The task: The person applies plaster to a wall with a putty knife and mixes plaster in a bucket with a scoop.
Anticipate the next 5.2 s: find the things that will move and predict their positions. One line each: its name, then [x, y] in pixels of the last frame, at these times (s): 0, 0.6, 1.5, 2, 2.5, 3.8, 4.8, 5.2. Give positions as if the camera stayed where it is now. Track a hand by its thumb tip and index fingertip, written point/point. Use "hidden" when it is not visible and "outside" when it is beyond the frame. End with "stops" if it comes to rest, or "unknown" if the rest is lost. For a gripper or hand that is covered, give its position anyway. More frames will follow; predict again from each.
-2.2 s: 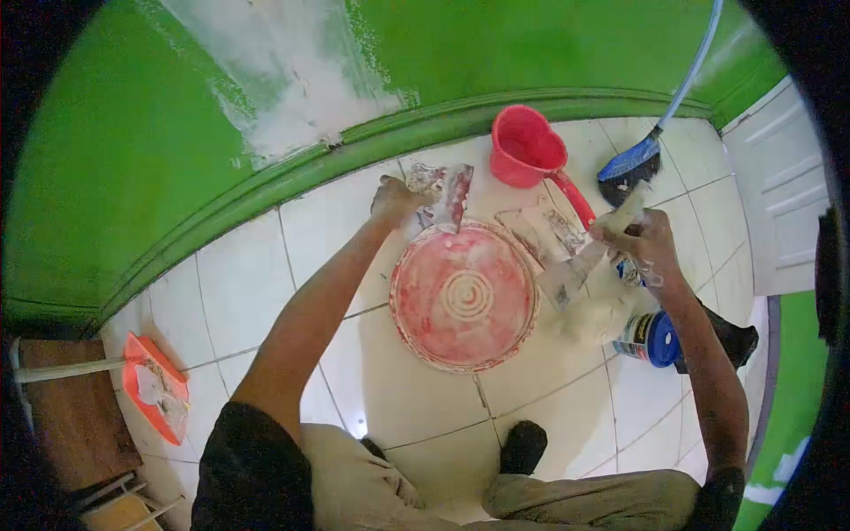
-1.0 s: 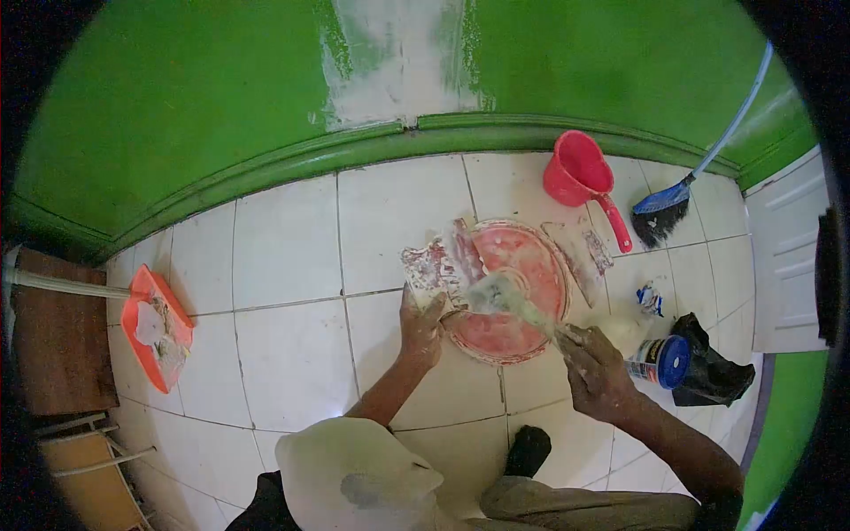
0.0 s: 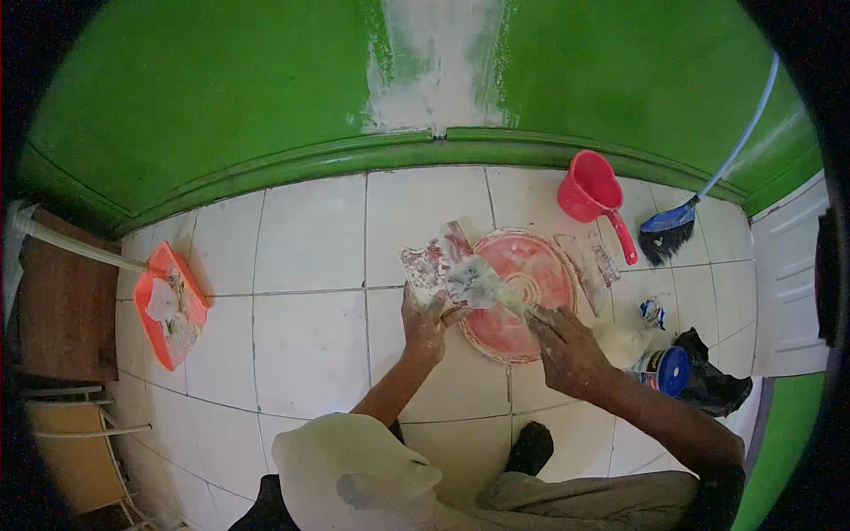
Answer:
small red plaster scraper: [437, 264] [430, 264] [477, 306] [468, 281] [484, 293] [424, 270] [389, 251] [389, 251]
long-handled putty knife: [502, 295] [492, 279] [543, 302] [583, 307] [553, 308] [575, 313] [574, 303] [567, 314]
left hand: [445, 295]/[425, 268] [440, 291]/[418, 266] [453, 310]/[465, 309] [447, 292]/[450, 277] [474, 299]/[465, 278] [388, 275]/[400, 273] [346, 278]/[342, 293] [447, 249]/[464, 235]
right hand: [548, 354]/[533, 320] [540, 330]/[525, 299] [605, 316]/[591, 318] [642, 323]/[634, 318] [583, 355]/[580, 327] [611, 330]/[603, 326] [588, 334]/[594, 327] [579, 343]/[590, 329]

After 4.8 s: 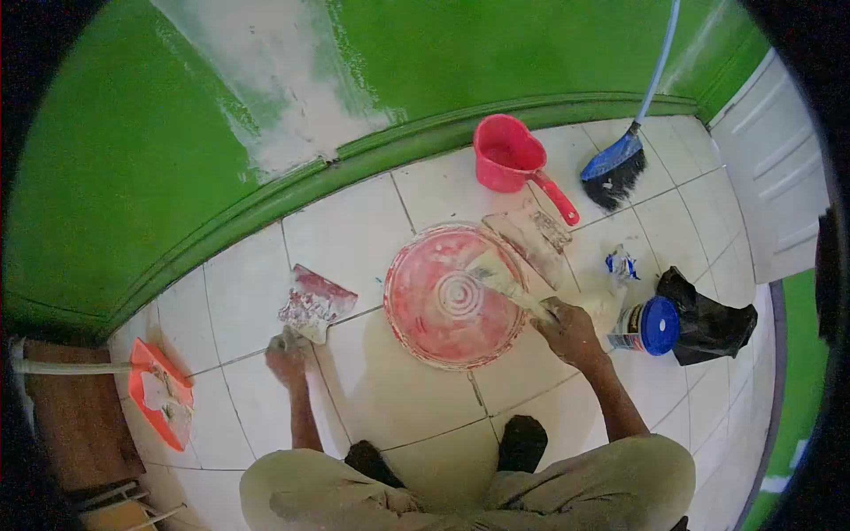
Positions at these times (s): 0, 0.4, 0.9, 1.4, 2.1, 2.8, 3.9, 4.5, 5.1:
wide red plaster scraper: [530, 238] [530, 238] [529, 229] [536, 253] [546, 261] [558, 258] [359, 308] [378, 330] [362, 298]
long-handled putty knife: [513, 291] [509, 304] [509, 327] [499, 330] [598, 247] [582, 219] [495, 327] [520, 326] [450, 339]
left hand: [287, 329]/[290, 343] [341, 286]/[355, 265] [546, 261]/[549, 254] [532, 248]/[553, 216] [542, 238]/[558, 227] [539, 241]/[544, 238] [329, 330]/[333, 318] [337, 345]/[348, 328] [349, 315]/[341, 301]
right hand: [538, 320]/[544, 309] [531, 332]/[541, 312] [526, 350]/[529, 332] [525, 358]/[522, 341] [607, 278]/[606, 272] [595, 239]/[594, 235] [517, 340]/[508, 342] [532, 333]/[525, 329] [478, 369]/[467, 346]

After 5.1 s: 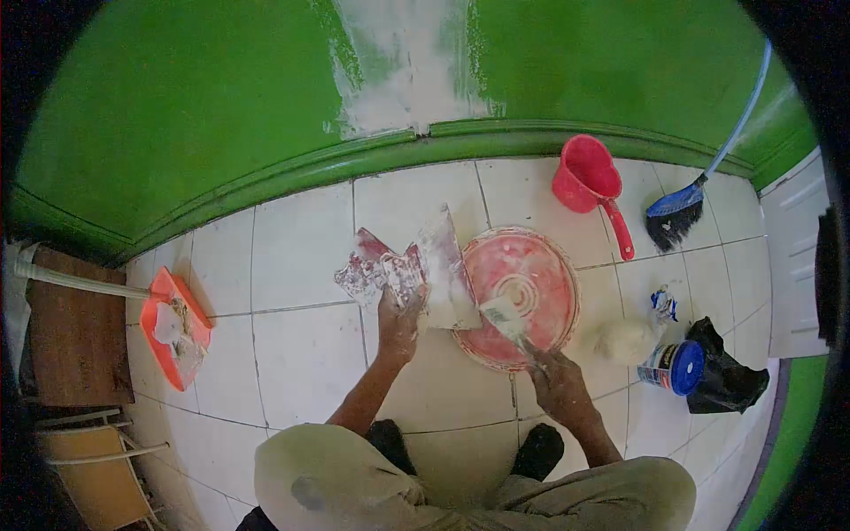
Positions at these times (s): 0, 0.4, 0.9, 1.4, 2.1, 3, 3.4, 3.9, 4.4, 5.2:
wide red plaster scraper: [436, 276] [436, 277] [429, 279] [477, 318] [447, 262] [441, 266] [461, 295] [450, 277] [314, 249] [300, 241]
long-handled putty knife: [515, 335] [500, 333] [494, 337] [506, 294] [502, 313] [489, 303] [490, 271] [491, 246] [402, 233] [356, 243]
left hand: [423, 290]/[415, 274] [427, 293]/[413, 275] [420, 299]/[408, 281] [459, 320]/[451, 299] [439, 277]/[431, 261] [438, 284]/[424, 264] [451, 300]/[439, 281] [410, 287]/[411, 270] [300, 273]/[311, 251] [306, 261]/[303, 250]
right hand: [535, 369]/[530, 345] [521, 370]/[513, 344] [520, 373]/[509, 343] [535, 339]/[523, 308] [519, 356]/[513, 322] [499, 346]/[498, 305] [499, 330]/[504, 282] [512, 296]/[503, 259] [444, 255]/[414, 226] [381, 254]/[367, 246]

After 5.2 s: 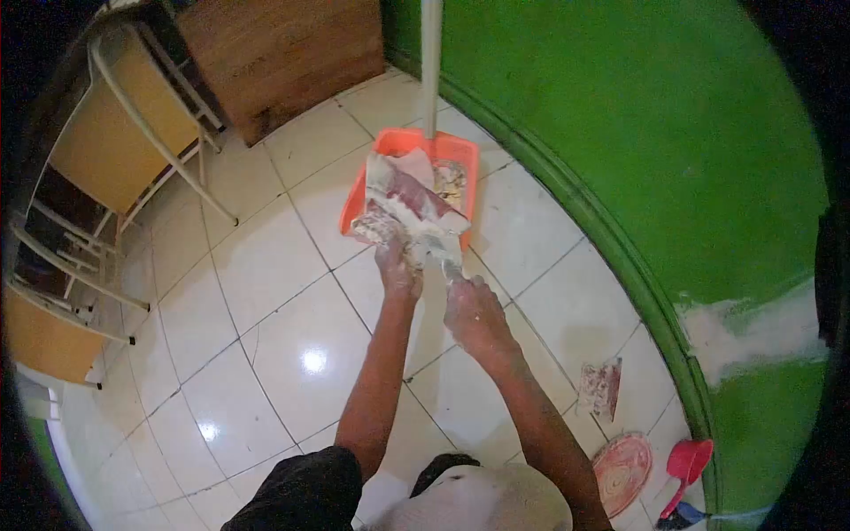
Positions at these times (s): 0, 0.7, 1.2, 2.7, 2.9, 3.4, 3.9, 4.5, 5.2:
wide red plaster scraper: [405, 206] [383, 221] [391, 210] [394, 211] [395, 210] [397, 226] [383, 241] [378, 252] [388, 253]
long-handled putty knife: [446, 260] [428, 232] [434, 230] [432, 246] [433, 254] [431, 263] [481, 213] [471, 222] [519, 252]
orange long-handled dustpan: [432, 173] [432, 173] [432, 173] [432, 173] [432, 173] [432, 173] [432, 173] [429, 196] [373, 216]
left hand: [391, 227]/[400, 215] [378, 232]/[378, 223] [384, 222]/[385, 212] [385, 224]/[387, 216] [385, 227]/[386, 218] [387, 237]/[387, 230] [362, 243]/[363, 235] [355, 254]/[356, 245] [365, 241]/[386, 231]
right hand: [456, 294]/[453, 273] [433, 256]/[434, 244] [444, 251]/[438, 246] [440, 268]/[435, 251] [440, 281]/[435, 263] [438, 285]/[432, 263] [476, 238]/[490, 222] [474, 243]/[482, 231] [526, 272]/[538, 247]

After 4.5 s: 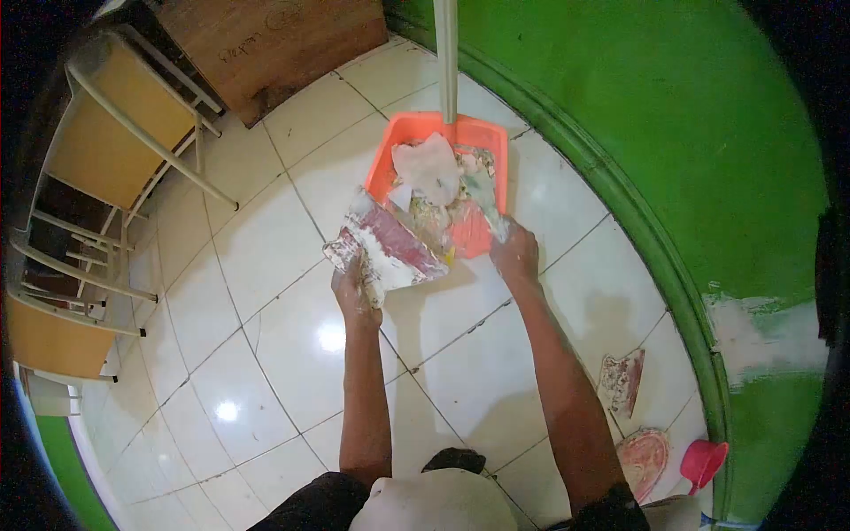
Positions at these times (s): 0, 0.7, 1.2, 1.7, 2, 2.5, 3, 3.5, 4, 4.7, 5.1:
wide red plaster scraper: [385, 247] [393, 252] [399, 254] [354, 221] [323, 217] [332, 253] [299, 232] [310, 227] [293, 203] [315, 249] [315, 256]
long-handled putty knife: [490, 210] [541, 254] [455, 236] [393, 306] [398, 236] [395, 218] [406, 213] [394, 257] [335, 239] [339, 214] [326, 189]
orange long-handled dustpan: [441, 183] [359, 197] stops
left hand: [359, 251]/[361, 240] [366, 239]/[391, 225] [360, 232]/[400, 225] [323, 215]/[348, 210] [299, 206]/[317, 194] [317, 240]/[331, 227] [279, 226]/[293, 214] [278, 226]/[302, 218] [278, 218]/[296, 195] [304, 246]/[315, 228] [288, 255]/[301, 250]
right hand: [493, 234]/[502, 220] [548, 279]/[563, 250] [470, 280]/[468, 232] [402, 333]/[399, 314] [402, 265]/[415, 245] [399, 230]/[401, 215] [411, 219]/[421, 223] [396, 246]/[397, 256] [342, 273]/[338, 241] [340, 244]/[344, 214] [324, 218]/[334, 197]

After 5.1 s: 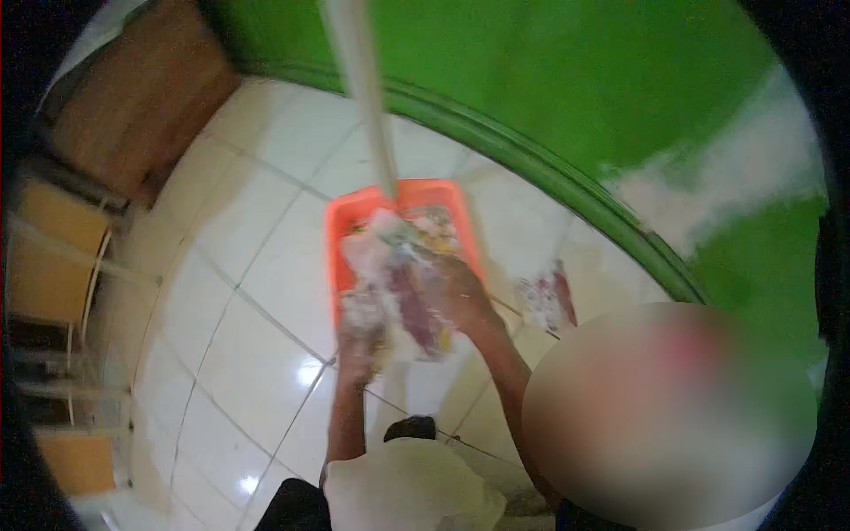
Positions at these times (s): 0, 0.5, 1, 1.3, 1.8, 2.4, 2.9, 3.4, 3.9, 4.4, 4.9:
wide red plaster scraper: [394, 308] [301, 338] [288, 296] [311, 331] [301, 315] [375, 319] [370, 323] [402, 330] [393, 332] [269, 316] [255, 314]
long-handled putty knife: [409, 244] [353, 300] [393, 289] [353, 295] [351, 277] [652, 386] [607, 382] [602, 380] [624, 363] [397, 260] [316, 255]
left hand: [369, 316]/[369, 305] [287, 316]/[296, 292] [269, 301]/[280, 283] [290, 310]/[290, 284] [267, 318]/[272, 303] [331, 308]/[341, 293] [329, 322]/[340, 305] [351, 326]/[367, 308] [346, 330]/[355, 313] [253, 346]/[245, 309] [220, 328]/[234, 306]
right hand: [422, 273]/[416, 250] [374, 303]/[364, 307] [399, 306]/[403, 302] [353, 327]/[358, 304] [367, 299]/[365, 275] [634, 409]/[643, 408] [596, 392]/[609, 386] [595, 390]/[604, 388] [603, 378]/[606, 370] [411, 313]/[424, 292] [319, 288]/[332, 252]

